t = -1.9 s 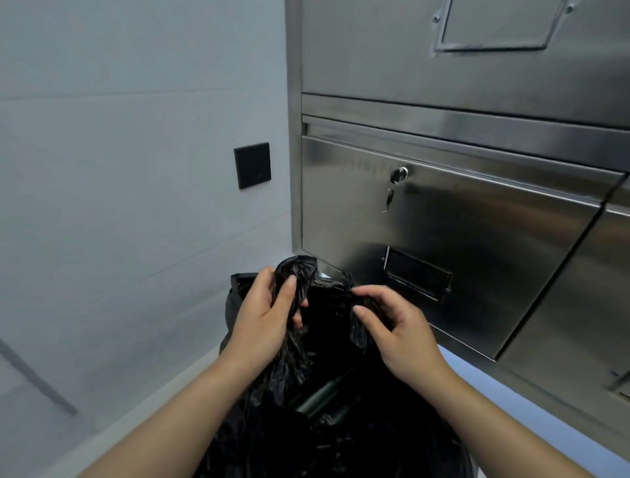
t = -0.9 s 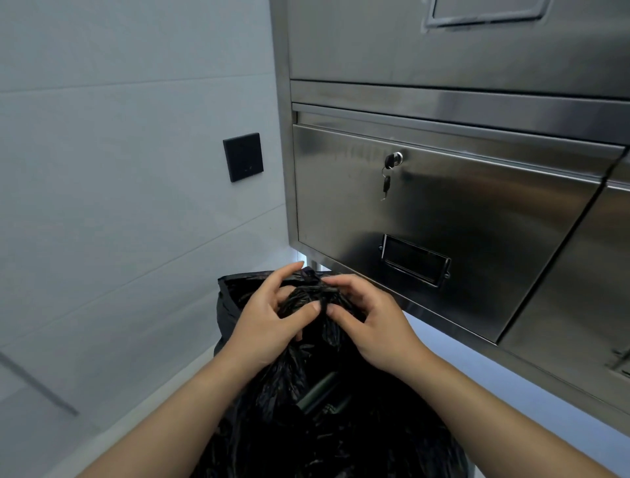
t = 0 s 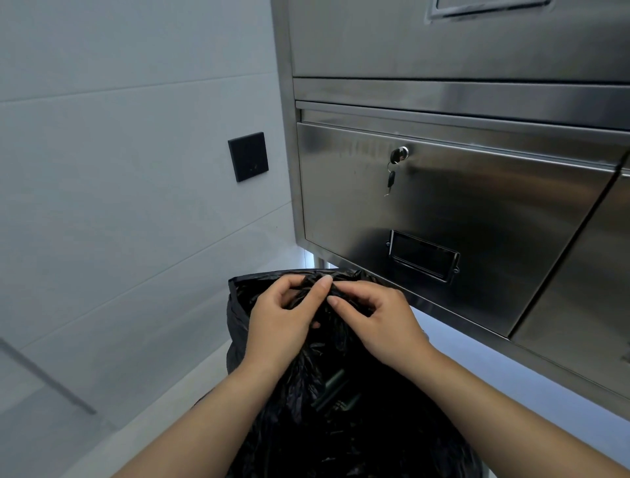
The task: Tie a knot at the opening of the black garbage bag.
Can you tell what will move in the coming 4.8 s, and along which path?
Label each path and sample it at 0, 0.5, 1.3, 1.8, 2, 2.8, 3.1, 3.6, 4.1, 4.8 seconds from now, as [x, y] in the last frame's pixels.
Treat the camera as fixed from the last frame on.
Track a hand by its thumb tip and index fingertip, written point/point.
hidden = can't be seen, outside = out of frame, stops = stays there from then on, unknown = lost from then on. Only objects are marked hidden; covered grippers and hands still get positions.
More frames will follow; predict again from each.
black garbage bag: [340, 386] [338, 384] [333, 381] [330, 390] [330, 394] [328, 389] [327, 383] [328, 388] [327, 386] [317, 376]
left hand: [330, 278]/[326, 283] [312, 280]/[317, 280] [322, 297]/[314, 284] [314, 298]/[311, 284] [328, 320]/[316, 291] [314, 312]/[310, 287] [316, 311]/[317, 287] [312, 305]/[312, 289] [313, 310]/[313, 298] [302, 298]/[303, 290]
right hand: [329, 297]/[321, 283] [336, 288]/[325, 280] [342, 287]/[340, 251] [313, 337]/[312, 286] [325, 326]/[315, 288] [326, 317]/[320, 270] [325, 312]/[317, 271] [324, 312]/[319, 273] [329, 306]/[321, 271] [312, 330]/[309, 313]

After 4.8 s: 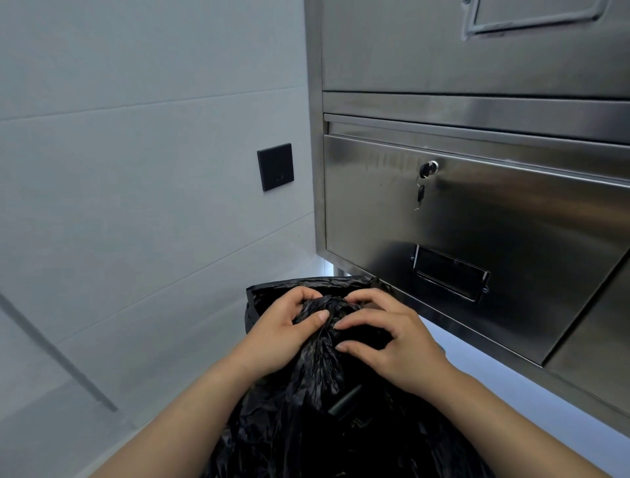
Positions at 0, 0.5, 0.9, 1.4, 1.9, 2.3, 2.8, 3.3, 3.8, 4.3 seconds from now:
black garbage bag: [340, 392] [341, 393] [339, 388] [338, 390] [346, 386] [350, 395] [357, 447] [374, 433] [388, 453] [402, 455]
left hand: [326, 311]/[328, 303] [328, 308]/[333, 302] [337, 306]/[333, 294] [329, 308]/[329, 290] [311, 294]/[321, 282] [326, 295]/[329, 270] [354, 322]/[365, 316] [382, 310]/[390, 314] [369, 305]/[380, 307] [397, 325]/[390, 306]
right hand: [336, 344]/[334, 326] [340, 327]/[335, 319] [349, 314]/[346, 310] [367, 298]/[367, 297] [397, 282]/[396, 284] [392, 274]/[394, 278] [430, 325]/[433, 328] [560, 368]/[557, 368] [497, 367]/[497, 358] [485, 366]/[495, 363]

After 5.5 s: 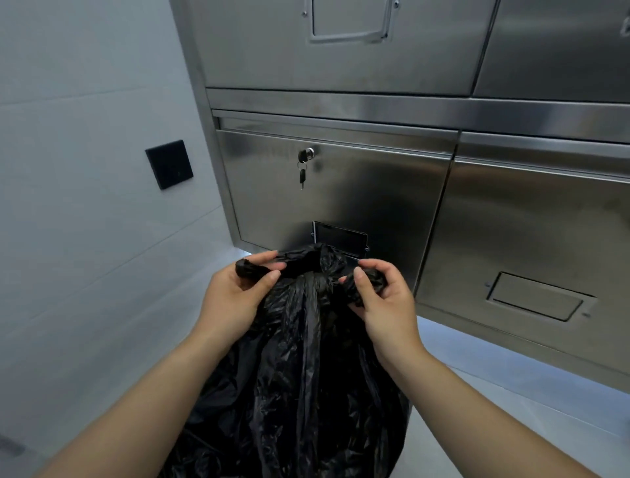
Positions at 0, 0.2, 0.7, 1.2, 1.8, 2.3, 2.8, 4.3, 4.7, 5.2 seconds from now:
black garbage bag: [295, 373] [295, 372] [297, 361] [300, 359] [299, 357] [292, 365] [280, 371] [283, 382] [269, 390] [283, 386]
left hand: [279, 268]/[281, 255] [279, 268]/[282, 256] [335, 297]/[325, 282] [312, 281]/[309, 284] [286, 279]/[292, 264] [282, 279]/[290, 266] [249, 284]/[277, 271] [270, 291]/[272, 283] [238, 301]/[241, 298] [263, 308]/[266, 305]
right hand: [353, 269]/[355, 262] [356, 258]/[361, 250] [328, 268]/[332, 264] [326, 288]/[318, 271] [332, 284]/[331, 275] [337, 284]/[335, 277] [341, 279]/[342, 272] [357, 271]/[356, 272] [369, 288]/[366, 291] [362, 290]/[359, 292]

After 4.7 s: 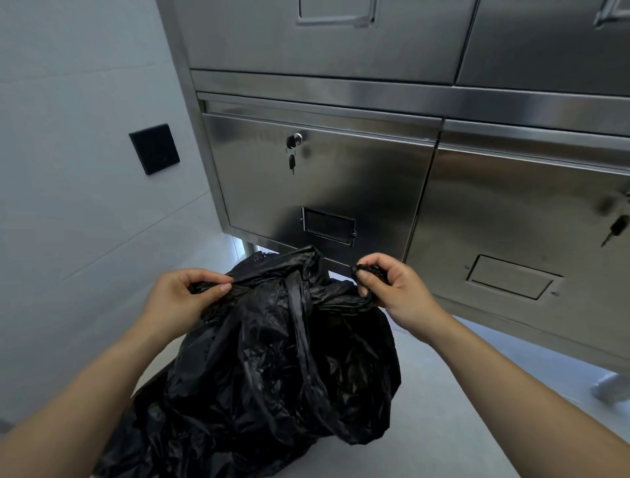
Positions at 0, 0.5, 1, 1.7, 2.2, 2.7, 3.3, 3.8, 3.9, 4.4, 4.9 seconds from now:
black garbage bag: [261, 367] [274, 363] [272, 371] [264, 381] [270, 378] [281, 374] [284, 376] [286, 377] [284, 377] [288, 377] [294, 370]
left hand: [229, 285]/[232, 282] [253, 291]/[256, 288] [257, 284]/[263, 278] [232, 297]/[239, 295] [259, 280]/[264, 275] [288, 295]/[297, 283] [295, 311]/[309, 315] [288, 321]/[300, 320] [270, 317]/[282, 317] [290, 295]/[304, 290] [305, 301]/[298, 263]
right hand: [355, 271]/[352, 274] [347, 272]/[345, 274] [337, 277]/[338, 277] [367, 281]/[370, 290] [359, 269]/[361, 276] [350, 281]/[347, 285] [370, 327]/[364, 330] [377, 333]/[374, 332] [385, 332]/[381, 333] [362, 310]/[357, 310] [356, 299]/[354, 296]

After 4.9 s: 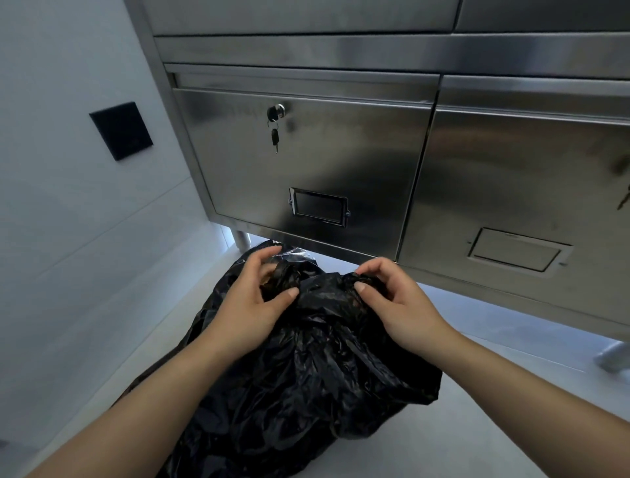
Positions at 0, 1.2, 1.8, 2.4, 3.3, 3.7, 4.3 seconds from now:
black garbage bag: [287, 365] [281, 373] [279, 382] [275, 386] [261, 387] [257, 395] [254, 398]
left hand: [297, 288]/[286, 247] [313, 334]/[322, 307] [327, 350]/[334, 337] [314, 361]/[302, 329] [289, 373]/[294, 328] [291, 379]/[294, 324] [288, 362]/[289, 333]
right hand: [352, 282]/[351, 279] [326, 333]/[329, 315] [342, 346]/[355, 320] [326, 364]/[327, 334] [306, 356]/[299, 304] [303, 374]/[296, 345] [285, 379]/[278, 352]

